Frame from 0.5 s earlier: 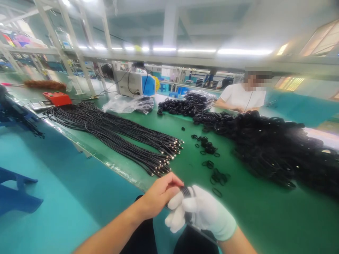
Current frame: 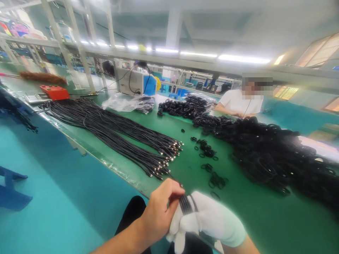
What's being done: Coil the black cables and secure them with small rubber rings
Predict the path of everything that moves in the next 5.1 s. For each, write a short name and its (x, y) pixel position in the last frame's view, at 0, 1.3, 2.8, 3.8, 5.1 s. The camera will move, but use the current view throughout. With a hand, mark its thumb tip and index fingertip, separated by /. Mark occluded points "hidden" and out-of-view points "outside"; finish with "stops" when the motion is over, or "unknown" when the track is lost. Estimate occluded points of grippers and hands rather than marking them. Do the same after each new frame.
black cable: (186, 207) (195, 205) (193, 187) (237, 175) (223, 177)
left hand: (178, 199)/(183, 196) (186, 191)/(200, 194) (185, 181)/(188, 177) (196, 167)/(192, 167) (201, 173)/(197, 182)
right hand: (185, 222)/(178, 244) (220, 195)/(204, 178) (188, 188)/(183, 192) (236, 168)/(226, 167) (223, 197)/(210, 181)

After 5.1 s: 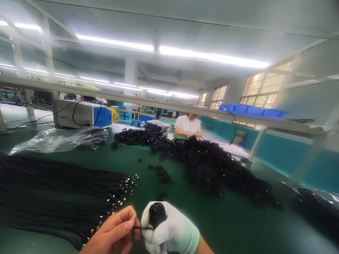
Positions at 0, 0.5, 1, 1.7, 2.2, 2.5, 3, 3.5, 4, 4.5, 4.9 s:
black cable: (157, 215) (157, 207) (147, 224) (152, 220) (148, 218) (143, 218) (139, 225) (138, 226) (135, 231) (139, 226) (138, 228)
small black rubber ring: (142, 228) (143, 232) (144, 235) (141, 222) hidden hidden hidden hidden hidden hidden hidden
left hand: (134, 221)/(133, 235) (130, 253)/(140, 250) (144, 252)/(150, 220) (141, 216)/(142, 214) (145, 210)/(152, 198) (145, 209)/(148, 203) (143, 224)/(139, 228) (142, 225)/(136, 231) (127, 223)/(138, 218) (131, 212)/(141, 209) (131, 216)/(141, 212)
right hand: (154, 244)/(147, 226) (150, 225)/(148, 211) (139, 243)/(145, 202) (147, 244)/(142, 215) (153, 205)/(141, 217) (140, 229)/(136, 212) (138, 234)/(134, 217) (135, 238)/(132, 218) (131, 242)/(128, 219) (140, 219)/(131, 215) (139, 222)/(131, 218)

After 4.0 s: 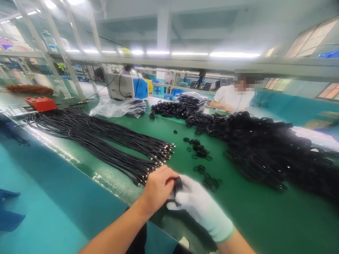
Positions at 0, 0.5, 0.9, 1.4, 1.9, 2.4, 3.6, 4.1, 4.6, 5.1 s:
black cable: (177, 188) (180, 185) (179, 187) (182, 190) (178, 185) (180, 188) (244, 187) (303, 187) (300, 189) hidden
left hand: (169, 179)/(178, 179) (171, 172)/(181, 172) (171, 175)/(181, 175) (175, 184)/(185, 173) (172, 178)/(172, 181) (173, 175)/(172, 182) (168, 178)/(165, 175) unknown
right hand: (176, 197)/(171, 177) (183, 181)/(173, 175) (181, 183)/(173, 178) (187, 179)/(168, 189) (180, 189)/(173, 178) (185, 189)/(172, 183) (248, 196)/(243, 179) (299, 184)/(304, 182) outside (175, 182)/(175, 172)

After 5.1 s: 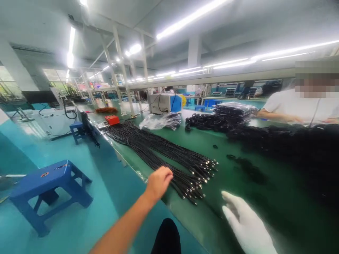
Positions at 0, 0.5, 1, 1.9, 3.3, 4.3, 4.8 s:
black cable: hidden hidden hidden hidden (265, 194) (260, 222) (259, 220)
left hand: (173, 176)/(174, 177) (173, 164)/(171, 159) (174, 179)/(168, 164) (165, 165)/(166, 167) (230, 181)/(231, 185) (248, 193)/(245, 195) (247, 217)/(236, 215)
right hand: (228, 201)/(225, 190) (185, 187)/(189, 172) (186, 196)/(194, 177) (185, 202)/(192, 182) (318, 194)/(300, 198) (262, 216)/(231, 206) (257, 204)/(237, 197)

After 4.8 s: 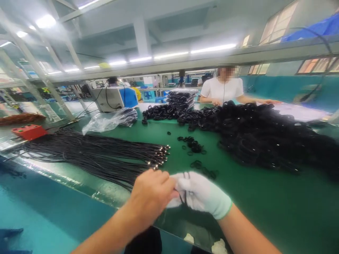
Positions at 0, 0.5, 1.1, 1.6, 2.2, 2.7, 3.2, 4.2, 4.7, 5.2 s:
black cable: (184, 190) (188, 185) (177, 205) (182, 184) (172, 216) (186, 179) (171, 198) (168, 208) (162, 211) (166, 227)
left hand: (177, 193)/(171, 195) (163, 179)/(166, 185) (174, 187)/(172, 184) (165, 195)/(167, 200) (167, 190)/(167, 192) (163, 184)/(163, 188) (171, 195)/(162, 189) (161, 188)/(165, 188) (157, 205)/(161, 202) (156, 214)/(162, 214)
right hand: (180, 180)/(169, 179) (190, 176)/(174, 170) (175, 198)/(160, 201) (181, 167)/(174, 165) (166, 207)/(162, 207) (187, 162)/(179, 157) (167, 187)/(160, 185) (162, 202)/(153, 211) (155, 229)/(148, 244) unknown

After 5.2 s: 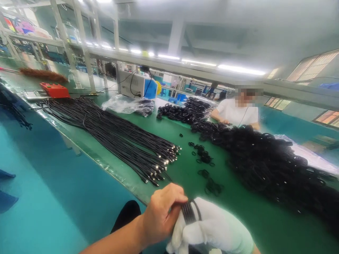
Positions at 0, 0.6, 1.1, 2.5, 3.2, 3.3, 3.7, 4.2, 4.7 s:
black cable: (190, 214) (196, 224) (198, 205) (193, 192) (242, 175) (242, 175) (216, 176) (217, 184) (208, 183)
small black rubber ring: hidden hidden hidden hidden hidden hidden (202, 175) (201, 186) (197, 180)
left hand: (179, 201)/(188, 203) (187, 204)/(200, 205) (188, 188)/(201, 193) (183, 181)/(187, 183) (207, 190)/(209, 190) (210, 192)/(211, 192) (204, 174)/(198, 179) (196, 181)/(193, 185) (194, 188)/(199, 176)

